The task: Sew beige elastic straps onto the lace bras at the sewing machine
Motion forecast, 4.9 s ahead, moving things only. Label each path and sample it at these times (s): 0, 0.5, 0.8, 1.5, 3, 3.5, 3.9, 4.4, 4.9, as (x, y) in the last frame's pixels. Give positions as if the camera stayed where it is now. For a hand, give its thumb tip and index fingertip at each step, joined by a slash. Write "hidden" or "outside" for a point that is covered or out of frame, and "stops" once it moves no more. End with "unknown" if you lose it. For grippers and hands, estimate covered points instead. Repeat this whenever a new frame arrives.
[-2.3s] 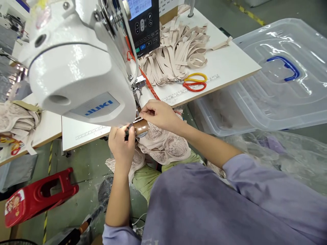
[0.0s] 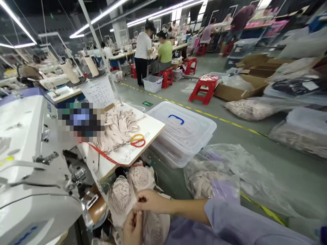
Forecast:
beige lace bra with strap: (148, 221) (148, 243) (140, 242) outside (136, 244) outside outside outside (130, 243)
left hand: (141, 209)/(143, 214) (144, 242)/outside (131, 233)/outside outside (114, 240)/(117, 242) outside outside unknown
right hand: (133, 210)/(140, 207) (128, 231)/(137, 225) (126, 225)/(135, 232) (128, 196)/(131, 197) (115, 228)/(113, 226) outside outside outside (107, 215)/(113, 219)

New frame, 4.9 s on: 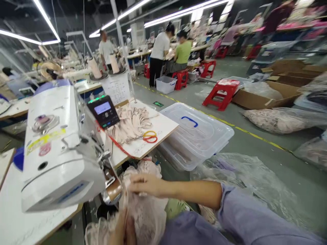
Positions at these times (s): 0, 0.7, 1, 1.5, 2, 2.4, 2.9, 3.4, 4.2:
beige lace bra with strap: (146, 214) (127, 218) (126, 220) (124, 215) (126, 210) (126, 209) (126, 211) (126, 209) (128, 201)
left hand: (129, 213)/(129, 202) (113, 205)/(118, 195) (113, 206)/(118, 196) (112, 201)/(116, 192) (112, 197)/(116, 189) (112, 196)/(116, 189) (111, 196)/(116, 190) (111, 196)/(116, 190) (115, 203)/(118, 194)
right hand: (129, 187)/(132, 193) (112, 174)/(117, 174) (111, 175)/(113, 176) (112, 174)/(116, 174) (112, 174)/(118, 170) stops

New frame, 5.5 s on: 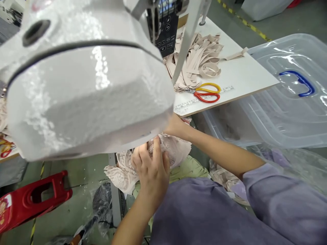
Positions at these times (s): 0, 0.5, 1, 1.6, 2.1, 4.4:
beige lace bra with strap: (171, 150) (172, 149) (173, 149) (160, 155) (162, 155) (165, 174)
left hand: (163, 153)/(156, 138) (162, 152)/(156, 137) (163, 152)/(156, 137) (138, 147)/(141, 142) (137, 148)/(137, 144) (157, 166)/(157, 169)
right hand: (149, 121)/(150, 121) (148, 120)/(149, 120) (149, 119)/(148, 119) (158, 137)/(159, 133) (158, 139)/(160, 135) (160, 168)/(157, 167)

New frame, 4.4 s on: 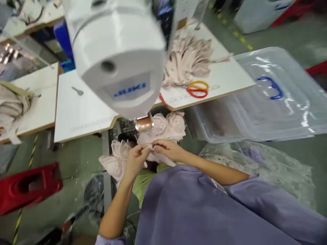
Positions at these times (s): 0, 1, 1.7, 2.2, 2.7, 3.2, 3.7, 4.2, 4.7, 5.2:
beige lace bra with strap: (156, 154) (137, 151) (139, 151) (139, 152) (140, 152) (141, 151) (143, 148) (145, 146) (145, 144) (144, 147)
left hand: (149, 147)/(149, 150) (144, 151)/(149, 148) (144, 153)/(144, 150) (146, 151)/(144, 146) (150, 157)/(150, 157) (150, 155)/(150, 155) (151, 154)/(152, 150) (151, 152)/(152, 154) (154, 146)/(152, 149) (129, 155)/(128, 138)
right hand: (152, 149)/(149, 150) (145, 152)/(145, 151) (161, 145)/(159, 146) (149, 151)/(146, 151) (153, 155)/(153, 157) (153, 156)/(154, 157) (159, 151)/(158, 148) (157, 149)/(154, 146) (156, 148)/(153, 149) (155, 140)/(151, 141)

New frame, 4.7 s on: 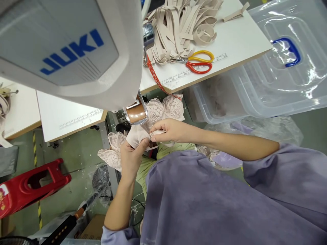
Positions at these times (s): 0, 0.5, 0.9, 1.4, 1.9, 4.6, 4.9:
beige lace bra with strap: (139, 136) (137, 142) (132, 125) (135, 123) (132, 123) (136, 121) (134, 120)
left hand: (149, 138)/(149, 141) (120, 153)/(120, 132) (142, 140)/(138, 123) (141, 133)/(138, 116) (144, 130)/(140, 111) (142, 123)/(134, 108) (142, 124)/(133, 108)
right hand: (152, 140)/(149, 141) (149, 133)/(144, 134) (141, 114)/(148, 115) (142, 110)/(137, 111) (144, 110)/(139, 111) (128, 90)/(124, 84) (128, 90)/(124, 83)

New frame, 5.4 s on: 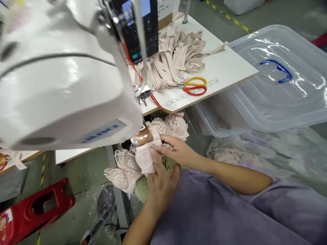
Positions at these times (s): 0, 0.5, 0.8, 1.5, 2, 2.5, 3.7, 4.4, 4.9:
beige lace bra with strap: (148, 154) (159, 155) (154, 159) (152, 165) (155, 166) (161, 173) (155, 159) (152, 159) (148, 163)
red and yellow scissors: (191, 86) (191, 86) (191, 86) (191, 86) (191, 86) (191, 86) (191, 86) (192, 92) (176, 162)
left hand: (173, 164)/(152, 151) (166, 180)/(169, 168) (155, 160)/(159, 169) (153, 164)/(156, 171) (154, 166)/(156, 172) (160, 174)/(157, 184) (156, 159)/(159, 170) (149, 162)/(152, 168) (147, 162)/(152, 170)
right hand: (156, 147)/(158, 148) (167, 162)/(168, 167) (159, 160)/(159, 162) (156, 163)/(154, 163) (159, 163)/(155, 164) (160, 174)/(163, 173) (158, 160)/(160, 161) (192, 97)/(192, 90) (177, 172)/(170, 162)

